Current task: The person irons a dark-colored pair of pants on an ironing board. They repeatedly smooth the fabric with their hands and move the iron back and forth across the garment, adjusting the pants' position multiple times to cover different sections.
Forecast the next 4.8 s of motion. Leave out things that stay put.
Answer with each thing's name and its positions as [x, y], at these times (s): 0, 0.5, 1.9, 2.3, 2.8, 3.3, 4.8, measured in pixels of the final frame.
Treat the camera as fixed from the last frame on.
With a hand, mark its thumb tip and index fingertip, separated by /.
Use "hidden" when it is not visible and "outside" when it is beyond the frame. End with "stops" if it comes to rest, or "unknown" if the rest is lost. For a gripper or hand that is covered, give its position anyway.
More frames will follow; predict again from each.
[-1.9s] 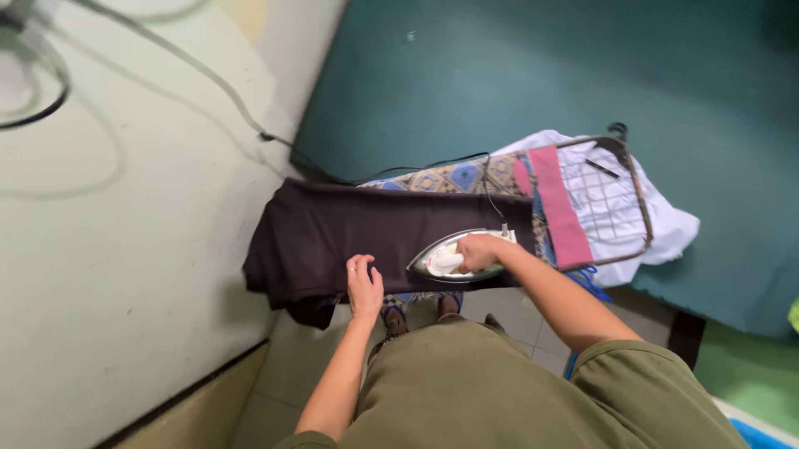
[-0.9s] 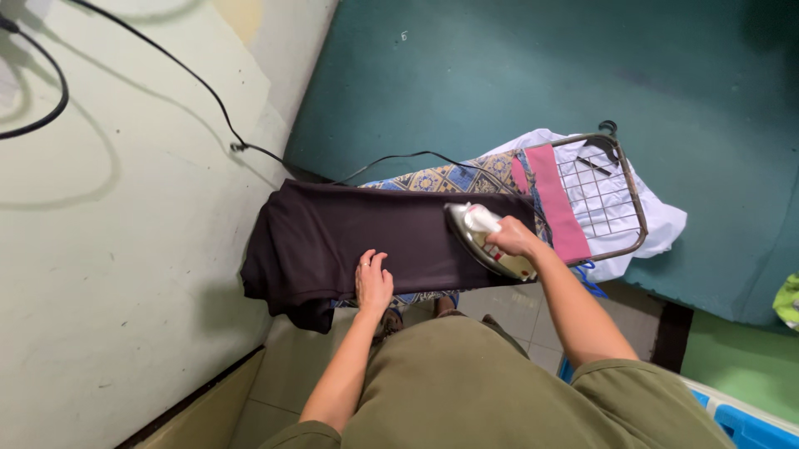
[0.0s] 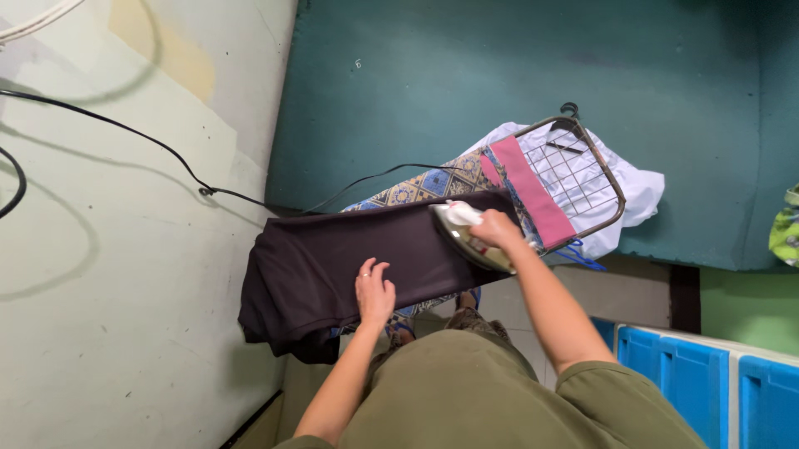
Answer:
white electric clothes iron: [473, 233] [452, 245] [568, 175] stops
dark pants: [365, 266] [365, 266] [365, 266] [370, 264] [382, 256] [351, 257] [349, 257]
left hand: [385, 282]/[384, 264] [400, 259]/[393, 240] [489, 235]/[489, 222] [446, 249]/[443, 236] [413, 290]/[406, 272] [393, 282]/[380, 267] [345, 290]/[359, 295]
right hand: [474, 231]/[479, 225] [451, 251]/[450, 245] [555, 171]/[573, 158] [490, 211]/[492, 195] [523, 186]/[529, 173] [450, 260]/[454, 232] [437, 230]/[436, 217]

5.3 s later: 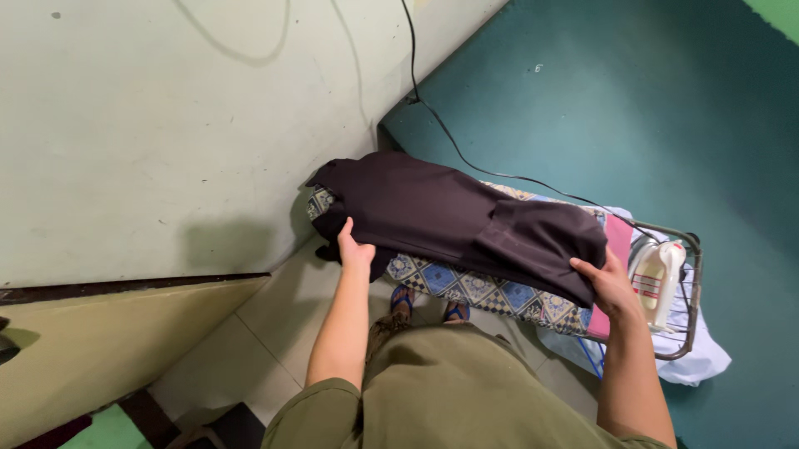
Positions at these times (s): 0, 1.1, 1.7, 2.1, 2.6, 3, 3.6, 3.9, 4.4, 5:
white electric clothes iron: [657, 282] [657, 282] [657, 282] [643, 287] [616, 264] [465, 240] [455, 245] [460, 236] stops
left hand: [348, 214]/[356, 205] [433, 278]/[436, 284] [515, 285]/[522, 255] [531, 293]/[542, 269] [455, 241]/[455, 225] [365, 219]/[334, 196] [364, 204]/[352, 189] [339, 218]/[339, 176] [298, 241]/[291, 233] [333, 196]/[324, 190]
right hand: [574, 261]/[579, 238] [604, 270]/[633, 233] [627, 290]/[663, 272] [640, 292]/[654, 286] [608, 274]/[617, 264] [461, 239]/[467, 229] [456, 244]/[459, 236] [464, 231]/[468, 231] stops

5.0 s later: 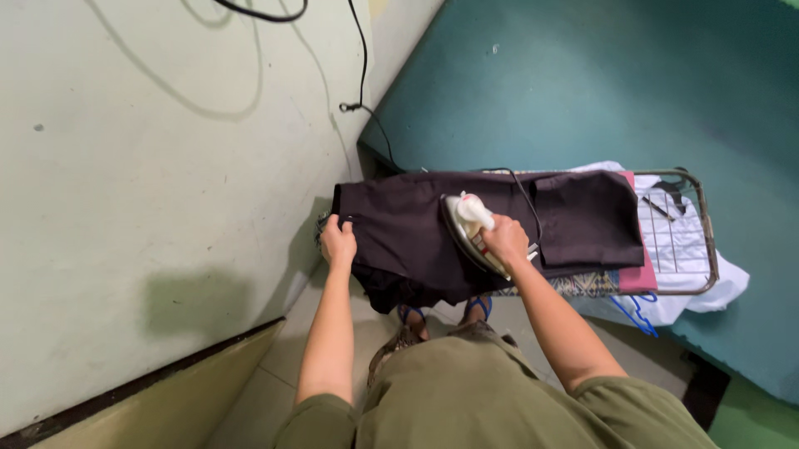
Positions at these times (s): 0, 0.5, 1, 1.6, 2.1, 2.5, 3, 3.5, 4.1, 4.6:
white electric clothes iron: [482, 232] [422, 239] [500, 222] [429, 260] [450, 264] [417, 247] [484, 234] [410, 245] [461, 252] [417, 247]
left hand: [350, 225]/[340, 221] [346, 239]/[333, 239] [342, 239]/[328, 240] [341, 240]/[326, 240] [340, 237]/[325, 235] [346, 243]/[325, 236] [343, 243]/[326, 236] [346, 253]/[326, 241] [346, 253]/[326, 239] [354, 251]/[328, 235]
right hand: [484, 228]/[485, 221] [423, 237]/[422, 228] [506, 216]/[505, 211] [421, 265]/[425, 263] [450, 271]/[451, 266] [413, 249]/[420, 245] [486, 236]/[488, 236] [410, 249]/[412, 244] [463, 257]/[460, 255] [417, 247]/[421, 246]

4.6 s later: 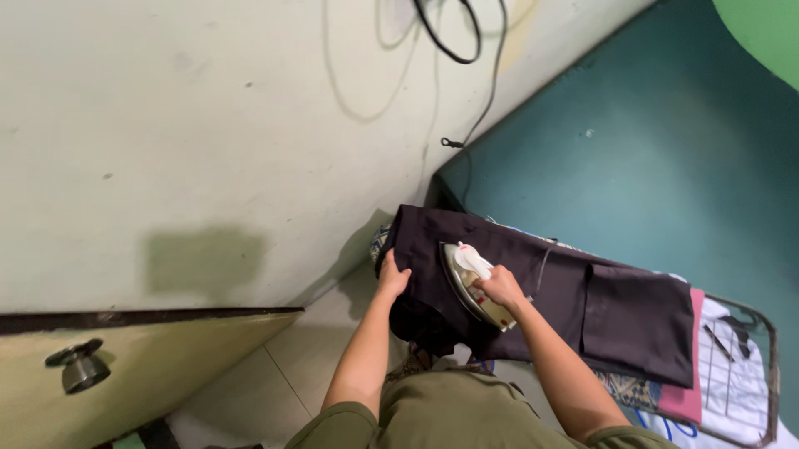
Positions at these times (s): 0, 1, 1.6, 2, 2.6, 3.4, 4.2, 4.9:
white electric clothes iron: [476, 283] [468, 276] [506, 284] [580, 296] [499, 316] [487, 287] [484, 280] [481, 282]
dark pants: [524, 296] [525, 292] [528, 293] [542, 291] stops
left hand: [411, 266]/[391, 243] [411, 269]/[391, 244] [410, 272]/[390, 244] [460, 296]/[459, 265] [426, 276]/[432, 257] [427, 292]/[424, 276] [431, 296]/[425, 273] [433, 297]/[427, 272]
right hand: [476, 284]/[478, 284] [468, 281]/[470, 277] [509, 287]/[512, 281] [586, 300]/[586, 300] [502, 328]/[504, 324] [480, 280]/[483, 270] stops

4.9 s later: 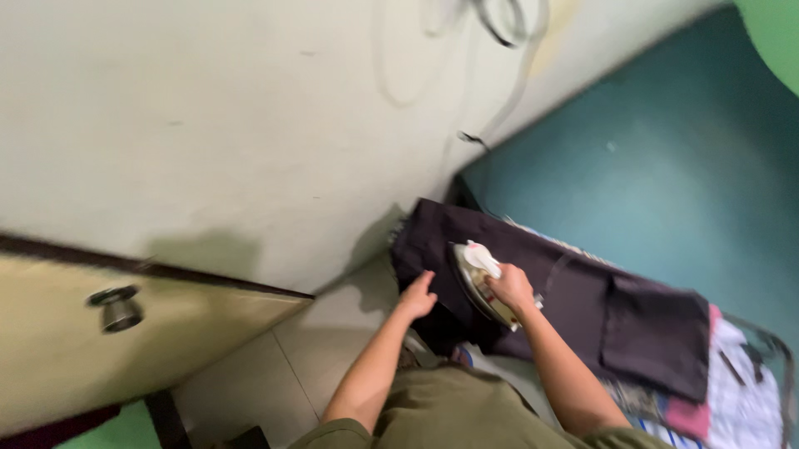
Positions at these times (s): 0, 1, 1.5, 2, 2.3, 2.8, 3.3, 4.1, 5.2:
white electric clothes iron: [487, 283] [493, 276] [523, 304] [492, 278] [525, 302] [507, 288] [542, 291] [585, 343] [551, 264]
dark pants: [539, 299] [539, 299] [539, 299] [539, 299] [539, 299] [539, 299] [539, 299] [556, 300] [517, 298]
left hand: [436, 293]/[433, 268] [434, 284]/[433, 261] [435, 294]/[437, 261] [435, 283]/[435, 246] [445, 287]/[439, 253] [441, 283]/[443, 246] [485, 302]/[480, 270] [456, 264]/[419, 237] [458, 266]/[450, 224]
right hand: [488, 279]/[489, 270] [491, 268]/[494, 264] [525, 302]/[526, 294] [493, 276]/[494, 269] [527, 301]/[528, 294] [512, 287]/[507, 283] [548, 291]/[546, 282] [593, 358]/[586, 346] [554, 266]/[554, 259]

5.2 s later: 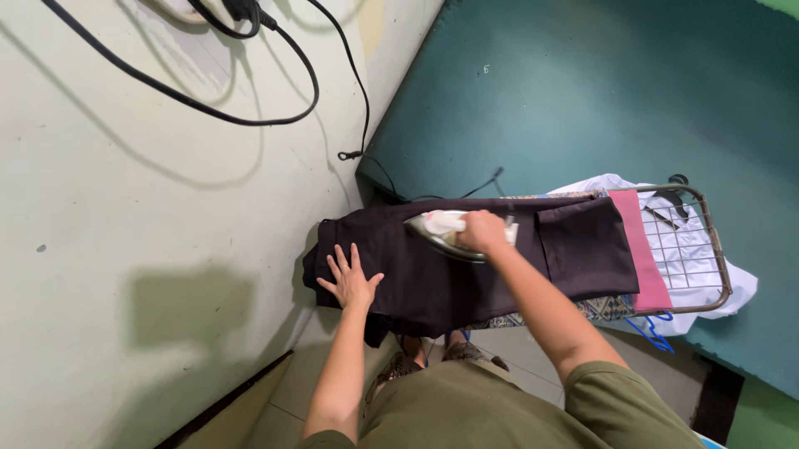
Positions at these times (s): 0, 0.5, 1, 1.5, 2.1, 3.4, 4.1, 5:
white electric clothes iron: [458, 233] [477, 233] [430, 231] [515, 237] [471, 288] [564, 242] [510, 239] [679, 265]
left hand: [382, 277]/[353, 243] [380, 274]/[351, 242] [380, 273]/[351, 241] [380, 274]/[351, 242] [380, 264]/[358, 238] [457, 271]/[456, 250] [441, 258]/[437, 236] [533, 254]/[536, 237]
right hand: [460, 234]/[460, 226] [482, 231]/[480, 226] [436, 228]/[434, 225] [520, 236]/[521, 227] [475, 298]/[474, 289] [568, 243]/[566, 237] [510, 241]/[515, 232] [672, 261]/[680, 256]

